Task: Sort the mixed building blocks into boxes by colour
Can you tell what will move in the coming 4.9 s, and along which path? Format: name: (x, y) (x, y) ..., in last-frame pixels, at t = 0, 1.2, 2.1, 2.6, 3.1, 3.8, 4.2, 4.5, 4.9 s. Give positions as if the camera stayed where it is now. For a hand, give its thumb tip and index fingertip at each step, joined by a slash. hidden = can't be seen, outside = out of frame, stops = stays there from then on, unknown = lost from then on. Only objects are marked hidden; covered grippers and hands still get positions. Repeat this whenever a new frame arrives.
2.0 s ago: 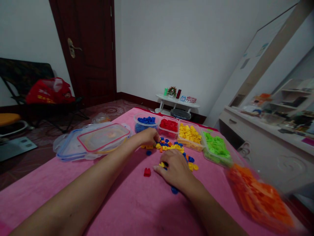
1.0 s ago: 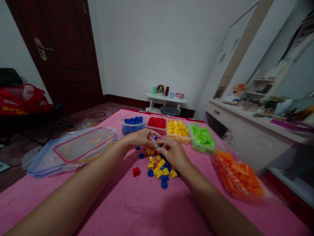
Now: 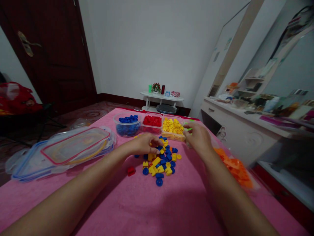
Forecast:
handful of yellow blocks: hidden hidden (154, 136) (155, 142) (171, 121) hidden hidden hidden hidden
left hand: (158, 153)/(163, 147) (148, 163)/(150, 158) (152, 134)/(155, 133) (157, 134)/(161, 137) (178, 112)/(177, 114) (155, 146)/(160, 144) (156, 146)/(160, 143) (155, 146)/(159, 143) (156, 144)/(159, 139)
right hand: (185, 132)/(182, 128) (163, 145)/(163, 142) (166, 140)/(166, 136) (169, 128)/(167, 128) (189, 118)/(187, 119) (166, 148)/(163, 145) (166, 148)/(166, 147) (163, 149)/(161, 146) (165, 147)/(162, 144)

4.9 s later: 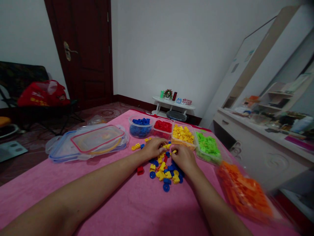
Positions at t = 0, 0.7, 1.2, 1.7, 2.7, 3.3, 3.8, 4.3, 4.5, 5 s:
left hand: (166, 149)/(169, 145) (176, 149)/(180, 147) (157, 158)/(162, 158) (159, 161)/(161, 159) (179, 147)/(181, 146) (160, 143)/(162, 139) (157, 148)/(164, 146) (161, 155)/(167, 152) (162, 158)/(169, 157) (165, 139)/(166, 138)
right hand: (174, 153)/(171, 150) (180, 139)/(175, 140) (164, 160)/(163, 157) (168, 158)/(170, 159) (176, 142)/(172, 146) (191, 121)/(188, 124) (180, 138)/(179, 137) (172, 151)/(169, 146) (171, 153)/(167, 150) (178, 146)/(176, 143)

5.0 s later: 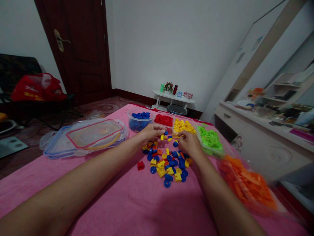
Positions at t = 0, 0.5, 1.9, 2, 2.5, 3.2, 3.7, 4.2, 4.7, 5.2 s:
handful of blue blocks: hidden hidden (155, 134) (162, 131) (163, 138) hidden hidden hidden hidden hidden
left hand: (166, 133)/(167, 132) (153, 142)/(156, 141) (157, 139)/(158, 137) (164, 132)/(164, 135) (165, 128)/(173, 135) (152, 108)/(153, 110) (140, 144)/(147, 144) (157, 135)/(158, 134) (161, 135)/(163, 133) (170, 139)/(169, 137)
right hand: (179, 141)/(177, 137) (174, 143)/(173, 138) (171, 132)/(172, 127) (171, 132)/(172, 126) (166, 137)/(166, 126) (179, 128)/(177, 125) (177, 146)/(174, 144) (177, 157)/(178, 155) (175, 147)/(174, 145) (176, 139)/(176, 136)

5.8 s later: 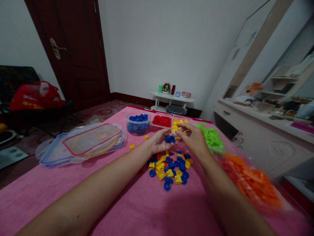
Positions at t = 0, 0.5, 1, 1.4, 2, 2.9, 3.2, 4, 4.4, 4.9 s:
handful of blue blocks: (170, 139) (148, 103) hidden hidden hidden hidden hidden hidden hidden hidden
small lime green block: hidden (150, 142) hidden hidden hidden hidden hidden hidden (157, 151) (164, 153)
left hand: (170, 129)/(176, 135) (154, 107)/(156, 106) (153, 139)/(157, 139) (157, 139)/(157, 144) (171, 181)/(173, 175) (164, 144)/(173, 140) (159, 145)/(172, 149) (164, 173)/(162, 167) (166, 146)/(167, 153) (169, 138)/(174, 145)
right hand: (177, 131)/(177, 126) (182, 128)/(179, 126) (185, 139)/(182, 139) (184, 152)/(183, 153) (175, 158)/(171, 157) (178, 147)/(173, 140) (178, 150)/(172, 149) (178, 153)/(174, 148) (177, 155)/(175, 153) (174, 138)/(172, 136)

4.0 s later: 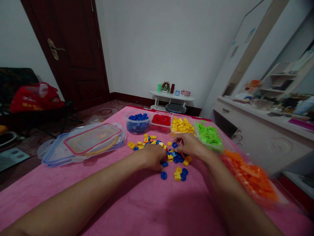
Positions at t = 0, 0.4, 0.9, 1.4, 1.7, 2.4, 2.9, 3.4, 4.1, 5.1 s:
handful of blue blocks: hidden (161, 148) (164, 146) (141, 115) hidden hidden hidden hidden hidden hidden
small lime green block: hidden (156, 149) (163, 151) (153, 137) (148, 130) (138, 116) stops
left hand: (163, 170)/(162, 164) (165, 144)/(166, 151) (168, 136)/(172, 143) (148, 107)/(148, 108) (154, 129)/(155, 130) (174, 141)/(174, 145) (154, 138)/(155, 137) (148, 137)/(149, 138) (159, 134)/(159, 138) (165, 135)/(168, 137)
right hand: (177, 150)/(173, 146) (177, 152)/(174, 151) (172, 136)/(171, 134) (177, 131)/(175, 133) (176, 143)/(174, 140) (179, 155)/(173, 149) (173, 150)/(167, 144) (173, 164)/(170, 159) (173, 149)/(167, 145) (176, 146)/(174, 144)

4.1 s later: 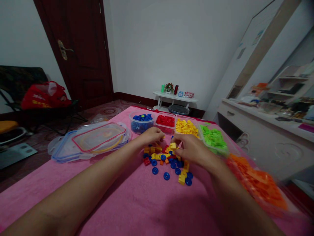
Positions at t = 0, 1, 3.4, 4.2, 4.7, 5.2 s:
handful of yellow blocks: (161, 139) (163, 144) (163, 130) (175, 146) hidden hidden
left hand: (163, 135)/(163, 139) (169, 136)/(172, 139) (172, 133)/(174, 132) (178, 127)/(185, 136) (148, 98)/(154, 105) (151, 101)/(156, 108)

